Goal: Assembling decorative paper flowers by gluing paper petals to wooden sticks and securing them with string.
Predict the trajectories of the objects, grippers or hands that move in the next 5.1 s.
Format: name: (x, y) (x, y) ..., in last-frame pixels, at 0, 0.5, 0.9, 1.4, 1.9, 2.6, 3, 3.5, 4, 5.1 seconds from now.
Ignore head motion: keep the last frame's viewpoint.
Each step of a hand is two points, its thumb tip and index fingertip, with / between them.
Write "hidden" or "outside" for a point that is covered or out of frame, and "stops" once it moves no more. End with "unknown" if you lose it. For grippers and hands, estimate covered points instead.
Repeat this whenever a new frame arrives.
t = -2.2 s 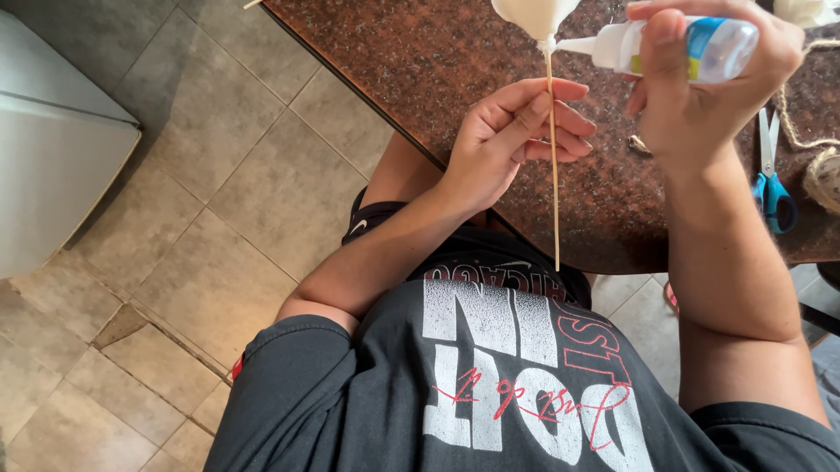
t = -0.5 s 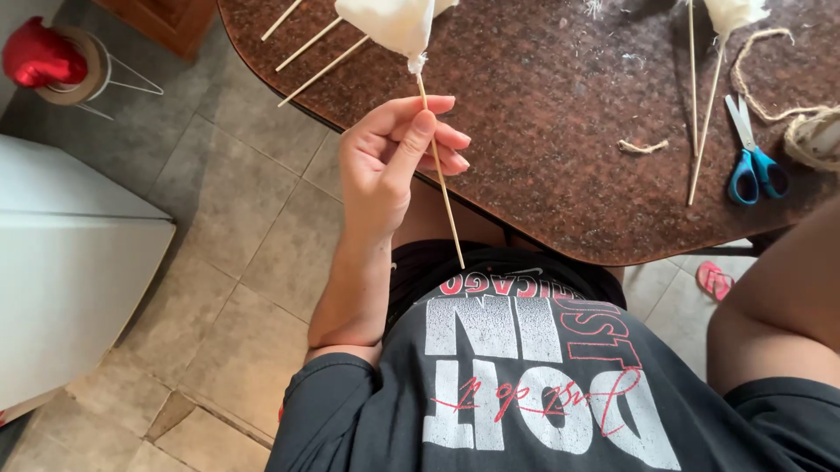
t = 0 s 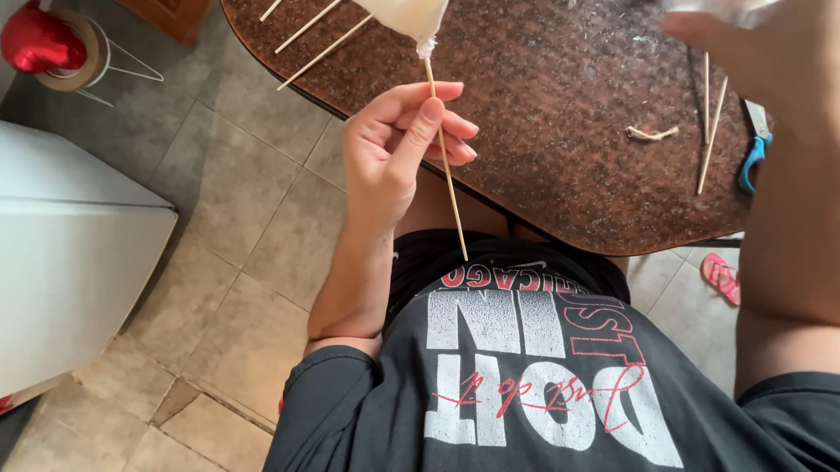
white paper flower on a wooden stick: (427, 55) (484, 59) (599, 37) (628, 54) (626, 61) (628, 63) (625, 64) (626, 66) (628, 66) (636, 67)
small glue bottle with white nozzle: (709, 8) (589, 27) stops
short piece of jute twine: (652, 134) (652, 134) (681, 108) (672, 61) (659, 55) (650, 59) (646, 61) (646, 63) (648, 64) (662, 67)
left hand: (439, 103)/(458, 94) (487, 105)/(499, 86) (577, 79)/(591, 64) (593, 98)/(601, 70) (591, 104)/(603, 74) (592, 107)/(604, 73) (587, 108)/(610, 70) (586, 110)/(612, 69) (594, 111)/(595, 66) (598, 110)/(611, 69)
right hand: (671, 22)/(739, 32) (658, 101)/(652, 104) (679, 122)/(681, 128) (661, 68)/(669, 83) (651, 61)/(657, 77) (649, 63)/(649, 82) (643, 67)/(645, 87) (642, 69)/(642, 83) (642, 70)/(645, 76) (640, 77)/(654, 81)

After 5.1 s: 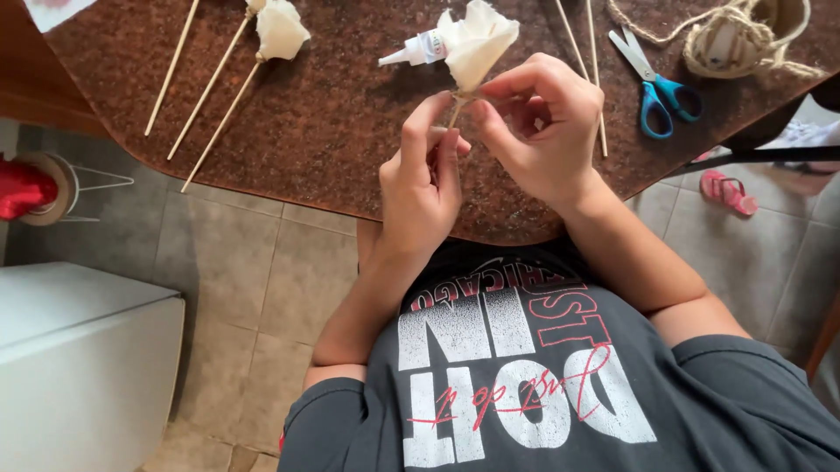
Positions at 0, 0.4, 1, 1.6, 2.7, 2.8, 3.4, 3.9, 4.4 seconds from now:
white paper flower on a wooden stick: (465, 89) (457, 91) (460, 94) (462, 97) (462, 100) (463, 101) (466, 108) (477, 119) (441, 102)
short piece of jute twine: (469, 96) (461, 97) (464, 99) (467, 102) (467, 104) (468, 104) (469, 110) (481, 120) (448, 103)
left hand: (449, 137)/(441, 99) (455, 140)/(439, 107) (452, 142)/(448, 105) (452, 142)/(450, 104) (454, 145)/(450, 109) (454, 146)/(451, 110) (456, 153)/(454, 114) (459, 161)/(463, 120) (439, 151)/(423, 106)
right hand: (471, 98)/(486, 97) (471, 99)/(483, 101) (471, 100)/(485, 106) (478, 101)/(486, 104) (480, 103)/(488, 107) (479, 104)/(489, 110) (483, 107)/(490, 109) (481, 120)/(485, 105) (462, 122)/(466, 102)

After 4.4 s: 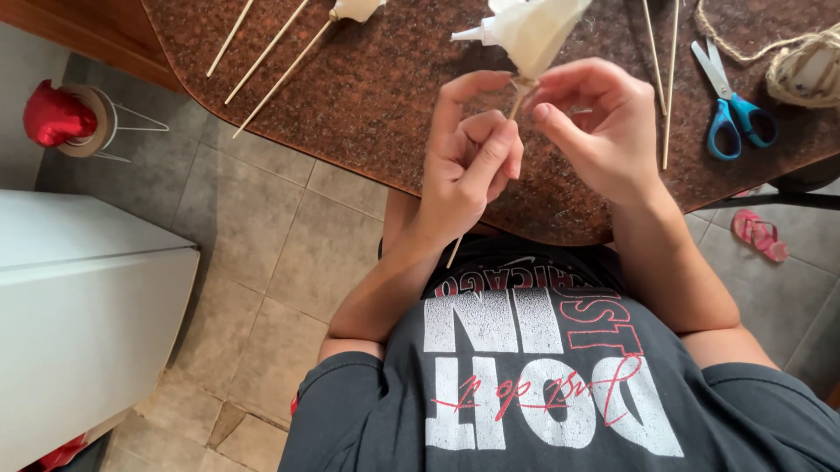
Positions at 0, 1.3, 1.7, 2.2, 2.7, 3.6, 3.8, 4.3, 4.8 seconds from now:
white paper flower on a wooden stick: (525, 80) (564, 66) (542, 90) (535, 94) (534, 92) (512, 100) (507, 104) stops
short piece of jute twine: (525, 84) (560, 64) (544, 90) (540, 92) (535, 92) hidden hidden hidden (510, 111)
left hand: (512, 129)/(504, 82) (480, 96)/(472, 103) (518, 125)/(504, 42) (515, 108)/(499, 66) (517, 113)/(511, 102) (506, 142)/(516, 121) (503, 137)/(516, 124) (510, 117)/(533, 107) (500, 105)/(513, 83)
right hand: (531, 108)/(539, 89) (567, 97)/(565, 98) (551, 114)/(569, 82) (548, 117)/(557, 85) (547, 115)/(554, 85) (531, 124)/(529, 92) (528, 126)/(540, 76) (532, 122)/(541, 69) (530, 123)/(530, 115)

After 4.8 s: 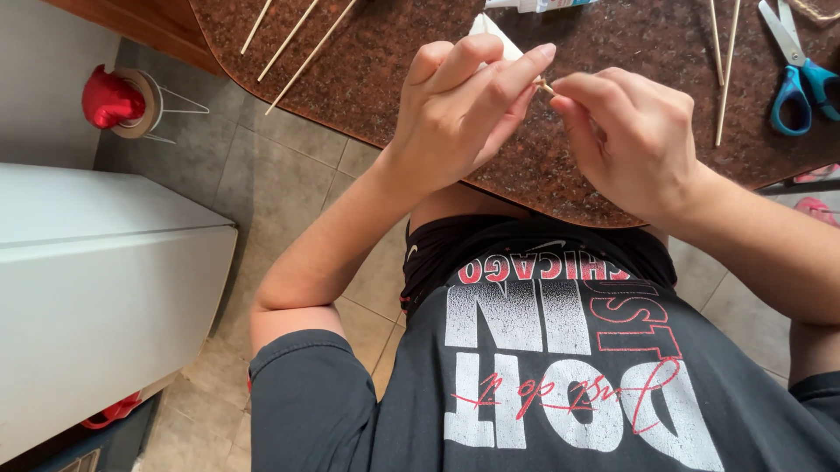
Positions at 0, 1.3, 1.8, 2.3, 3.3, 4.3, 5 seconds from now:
white paper flower on a wooden stick: (535, 79) (537, 90) (533, 100) (532, 105) (533, 103) (550, 137) (549, 125)
short piece of jute twine: (541, 83) (551, 97) hidden hidden (539, 101) (559, 138) (552, 125)
left hand: (530, 76)/(545, 51) (545, 112)/(571, 104) (549, 112)/(576, 110) (549, 126)/(569, 128) (552, 113)/(491, 35) (546, 152)/(553, 76) (541, 139)/(520, 65)
right hand: (563, 96)/(562, 87) (559, 107)/(565, 71) (552, 92)/(562, 99) (545, 93)/(557, 91) (562, 95)/(564, 97) (602, 131)/(584, 137) (565, 136)/(568, 135)

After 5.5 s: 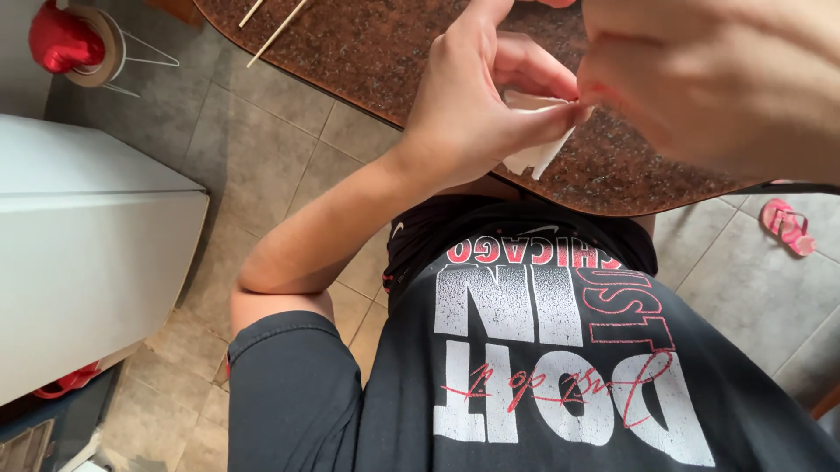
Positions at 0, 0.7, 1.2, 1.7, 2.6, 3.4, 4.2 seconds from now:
white paper flower on a wooden stick: (572, 111) (574, 113) (582, 101) (609, 168) (602, 170) (594, 78) (626, 154)
short piece of jute twine: hidden hidden (585, 99) (613, 167) (604, 168) (598, 78) (630, 153)
left hand: (598, 117)/(557, 15) (576, 121)/(560, 35) (569, 123)/(553, 36) (588, 173)/(612, 99) (584, 176)/(589, 102) (589, 101)/(505, 67) (599, 163)/(610, 96)
right hand: (590, 78)/(605, 87) (582, 101)/(619, 65) (639, 75)/(640, 40) (632, 159)/(610, 141) (636, 159)/(598, 143) (619, 74)/(610, 76) (664, 171)/(639, 90)

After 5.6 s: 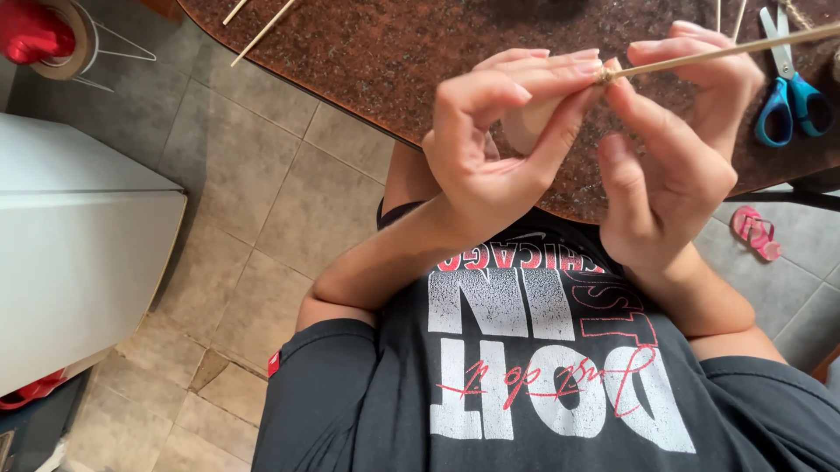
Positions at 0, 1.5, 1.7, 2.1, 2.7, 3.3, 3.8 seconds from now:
white paper flower on a wooden stick: (604, 76) (593, 50) (602, 31) (577, 61) (571, 46) stops
short piece of jute twine: (605, 76) hidden (603, 31) (578, 67) (570, 49) stops
left hand: (591, 93)/(533, 89) (589, 62)/(605, 34) (526, 83)/(526, 65) (549, 78)/(561, 18) (547, 81)/(540, 19) (552, 88)/(559, 37) (568, 74)/(558, 57)
right hand: (625, 137)/(607, 87) (562, 126)/(577, 88) (582, 123)/(580, 81) (634, 149)/(579, 119) (591, 135)/(564, 95) (559, 136)/(562, 94) (552, 134)/(560, 94)

